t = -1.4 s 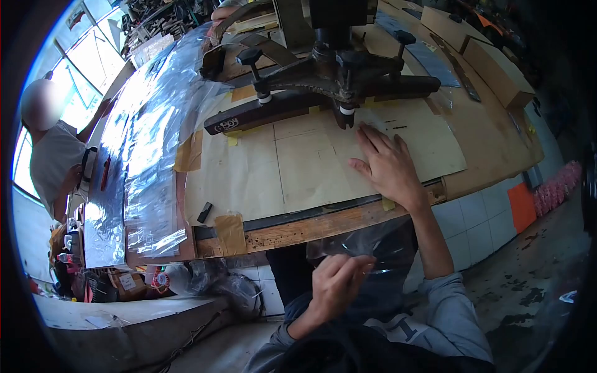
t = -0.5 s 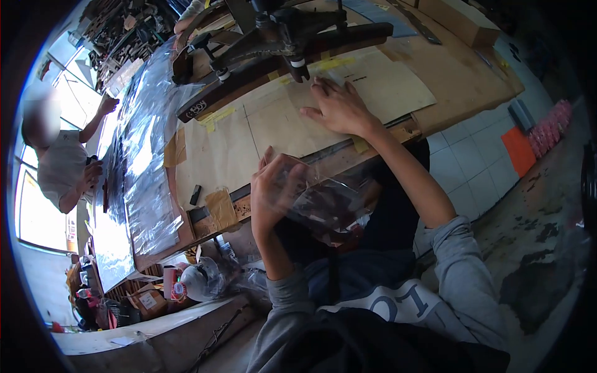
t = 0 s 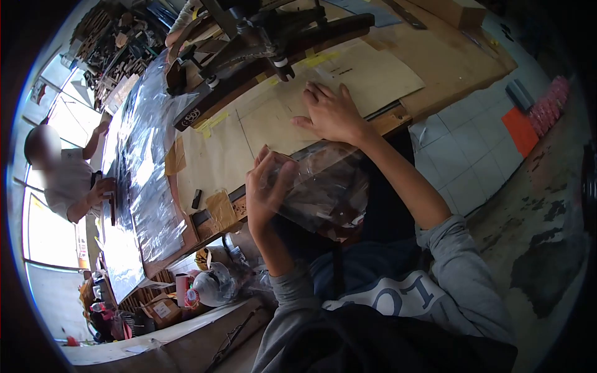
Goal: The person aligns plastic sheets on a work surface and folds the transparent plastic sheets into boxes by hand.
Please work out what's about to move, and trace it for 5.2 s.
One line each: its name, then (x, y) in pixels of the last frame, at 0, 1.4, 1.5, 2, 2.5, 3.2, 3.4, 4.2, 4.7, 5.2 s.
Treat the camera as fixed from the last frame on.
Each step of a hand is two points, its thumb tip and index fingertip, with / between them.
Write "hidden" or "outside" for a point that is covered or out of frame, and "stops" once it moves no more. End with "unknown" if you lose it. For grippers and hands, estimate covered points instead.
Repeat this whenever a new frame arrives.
bunch of transparent plastic sheets: (319, 189) (320, 191) (321, 192) (319, 190) (312, 175) (310, 180) (309, 181) (311, 180) (314, 178) (315, 172)
right hand: (295, 121)/(309, 90) (288, 109)/(302, 79) (288, 109)/(303, 80) (288, 109)/(303, 80) (289, 109)/(301, 80) (289, 110)/(301, 80) (290, 109)/(298, 79) (289, 110)/(297, 79) (289, 108)/(295, 79) (310, 117)/(308, 99)

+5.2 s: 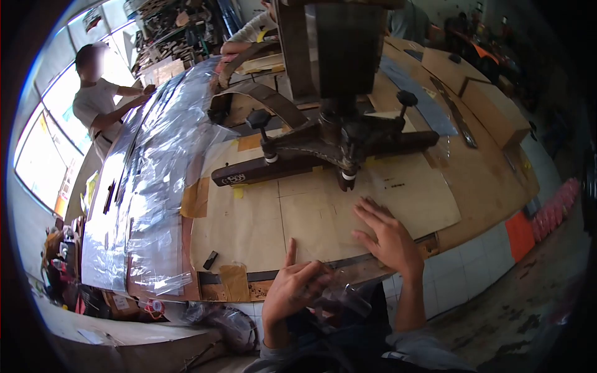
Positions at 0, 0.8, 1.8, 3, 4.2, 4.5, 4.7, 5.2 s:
right hand: (355, 232)/(359, 210) (358, 230)/(361, 209) (365, 229)/(366, 226) (366, 229)/(366, 226) unknown

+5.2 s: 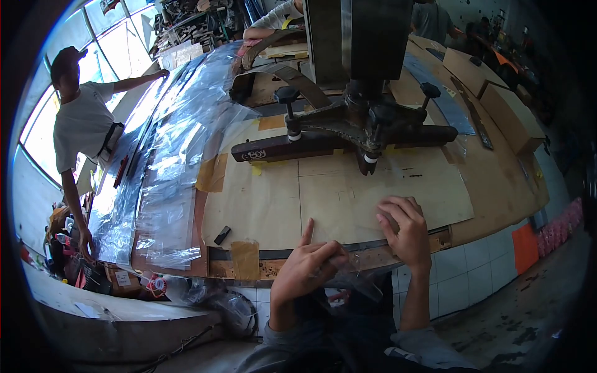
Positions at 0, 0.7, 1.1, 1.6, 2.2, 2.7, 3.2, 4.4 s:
transparent plastic sheet: (369, 185) (372, 201) (374, 207) (375, 184) (370, 188) (370, 191) (373, 187) (371, 194)
right hand: (379, 217)/(382, 204) (377, 228)/(381, 205) (389, 249)/(390, 238) (380, 180)/(377, 161) (381, 195)/(380, 182) (373, 221)/(378, 193) (368, 183)/(373, 166) (374, 179)/(375, 170)

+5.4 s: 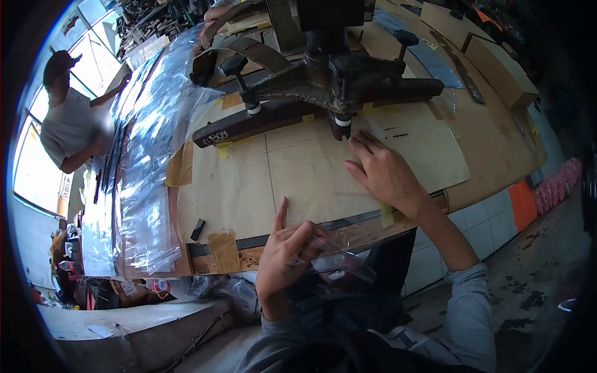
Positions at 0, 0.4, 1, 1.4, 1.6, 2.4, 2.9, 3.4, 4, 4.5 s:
right hand: (347, 164)/(357, 142) (346, 161)/(353, 139) (344, 159)/(354, 137) (345, 158)/(343, 136) (345, 159)/(344, 138) (338, 159)/(337, 134) (339, 156)/(339, 135) (338, 156)/(339, 136) (339, 156)/(341, 138) (339, 155)/(343, 139)

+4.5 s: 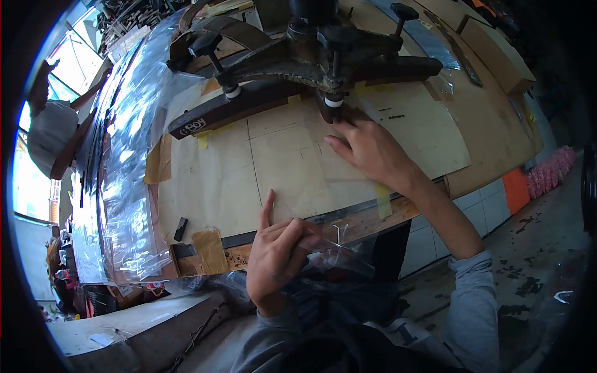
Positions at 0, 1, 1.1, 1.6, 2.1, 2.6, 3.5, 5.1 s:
right hand: (330, 140)/(333, 122) (330, 142)/(332, 120) (330, 142)/(332, 120) (330, 142)/(336, 122) (349, 152)/(349, 129) (390, 167)/(386, 162) (383, 170)/(382, 166) unknown

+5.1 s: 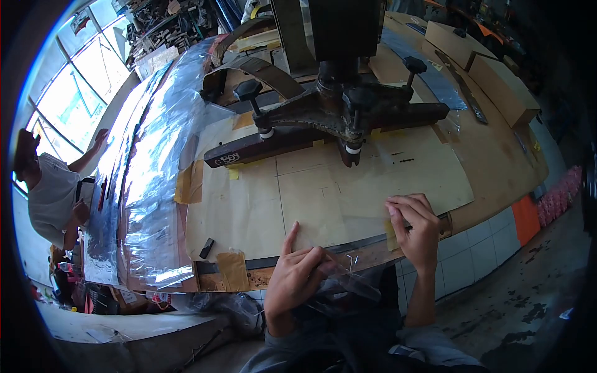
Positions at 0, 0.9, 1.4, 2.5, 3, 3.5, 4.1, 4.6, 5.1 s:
bunch of transparent plastic sheets: (348, 272) (345, 276) (344, 273) (344, 281) (345, 283) (340, 297) (347, 290) (343, 292) (343, 299)
transparent plastic sheet: (362, 190) (362, 190) (364, 200) (362, 204) (364, 236) (356, 276) (347, 215) (366, 222) (376, 237)
left hand: (332, 263)/(325, 263) (330, 264)/(324, 262) (326, 265)/(324, 259) (332, 260)/(335, 257) (334, 275)/(331, 273) (343, 298)/(342, 291) stops

